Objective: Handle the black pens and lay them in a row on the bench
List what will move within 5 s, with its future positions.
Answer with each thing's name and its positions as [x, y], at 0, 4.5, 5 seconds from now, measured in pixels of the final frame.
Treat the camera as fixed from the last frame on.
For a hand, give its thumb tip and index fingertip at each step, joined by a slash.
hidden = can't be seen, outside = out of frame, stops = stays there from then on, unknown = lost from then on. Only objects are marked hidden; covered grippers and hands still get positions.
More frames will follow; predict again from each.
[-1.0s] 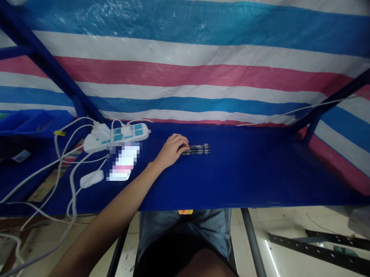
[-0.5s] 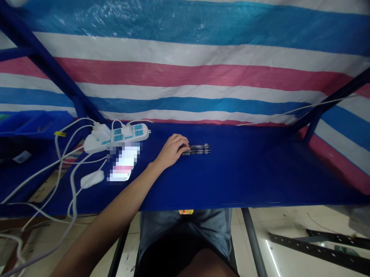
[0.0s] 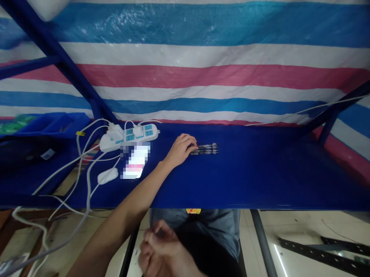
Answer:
left hand: [198, 147]/[197, 147] [196, 147]/[196, 146] [192, 141]/[191, 146]

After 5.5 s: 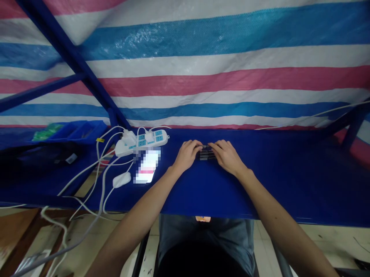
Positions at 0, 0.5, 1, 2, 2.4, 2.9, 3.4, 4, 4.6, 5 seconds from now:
black pen: [208, 148] [208, 149] [208, 150] [209, 144] [209, 150] [210, 148] [210, 148] [210, 148] [213, 142] [213, 144]
right hand: [216, 151]/[208, 145] [222, 151]/[209, 146] [214, 151]/[208, 149] [221, 146]/[216, 143] [213, 151]/[209, 150] [217, 149]/[214, 149] [216, 149]/[213, 149] [216, 149]/[213, 149] [238, 133]/[224, 139] [234, 136]/[229, 144]

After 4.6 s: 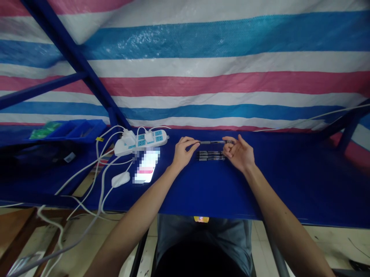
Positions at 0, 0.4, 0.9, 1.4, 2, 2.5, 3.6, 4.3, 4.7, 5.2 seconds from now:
black pen: [212, 142] [213, 145] [209, 148] hidden hidden hidden hidden hidden [207, 148] [207, 148]
left hand: [199, 143]/[200, 142] [200, 146]/[201, 146] [197, 147]/[197, 147] [204, 160]/[206, 151] [209, 165]/[211, 151] [209, 166]/[209, 147] [201, 148]/[203, 148] [200, 146]/[196, 157] [201, 147]/[201, 146] [201, 147]/[200, 148]
right hand: [237, 134]/[224, 140] [233, 137]/[228, 144] [220, 145]/[216, 147] [208, 161]/[209, 152] [211, 153]/[209, 145] [207, 159]/[205, 147] [215, 150]/[209, 147] stops

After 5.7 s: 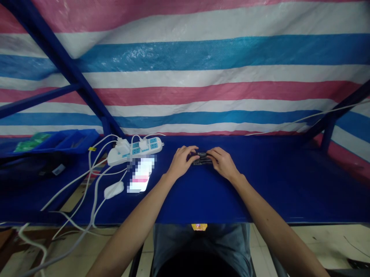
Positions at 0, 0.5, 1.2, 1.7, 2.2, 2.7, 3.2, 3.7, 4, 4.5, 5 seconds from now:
left hand: [198, 154]/[198, 152] [197, 154]/[198, 154] [197, 152]/[194, 160] [192, 149]/[193, 149] [198, 154]/[196, 160] [195, 152]/[197, 155] [197, 154]/[198, 153] [198, 156]/[199, 153] [197, 155]/[197, 157] [192, 149]/[193, 151] [195, 152]/[196, 153]
right hand: [210, 156]/[204, 155] [209, 156]/[204, 155] [209, 156]/[204, 154] [214, 152]/[210, 151] [208, 156]/[205, 156] [209, 155]/[206, 155] [209, 154]/[207, 154] [207, 155]/[206, 155] [206, 156]/[206, 158] [222, 141]/[209, 150] [224, 140]/[216, 150]

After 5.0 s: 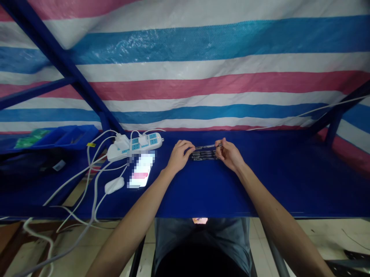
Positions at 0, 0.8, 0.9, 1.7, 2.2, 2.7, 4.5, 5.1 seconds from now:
left hand: [194, 147]/[196, 149] [193, 144]/[195, 142] [194, 142]/[196, 138] [202, 160]/[203, 152] [201, 161]/[204, 152] [201, 161]/[204, 152] [198, 149]/[199, 149] [196, 149]/[197, 148]
right hand: [224, 135]/[216, 145] [215, 143]/[212, 142] [216, 140]/[212, 140] [208, 158]/[208, 151] [206, 162]/[207, 159] [205, 161]/[206, 161] unknown

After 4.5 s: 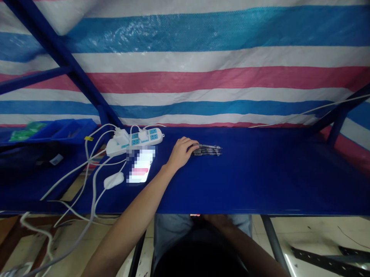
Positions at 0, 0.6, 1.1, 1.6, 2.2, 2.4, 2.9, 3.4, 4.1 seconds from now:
left hand: [199, 145]/[200, 145] [197, 145]/[198, 145] [198, 145]/[199, 145] [199, 143]/[200, 143] [197, 144]/[197, 148] [195, 142]/[193, 152] [197, 144]/[197, 144] stops

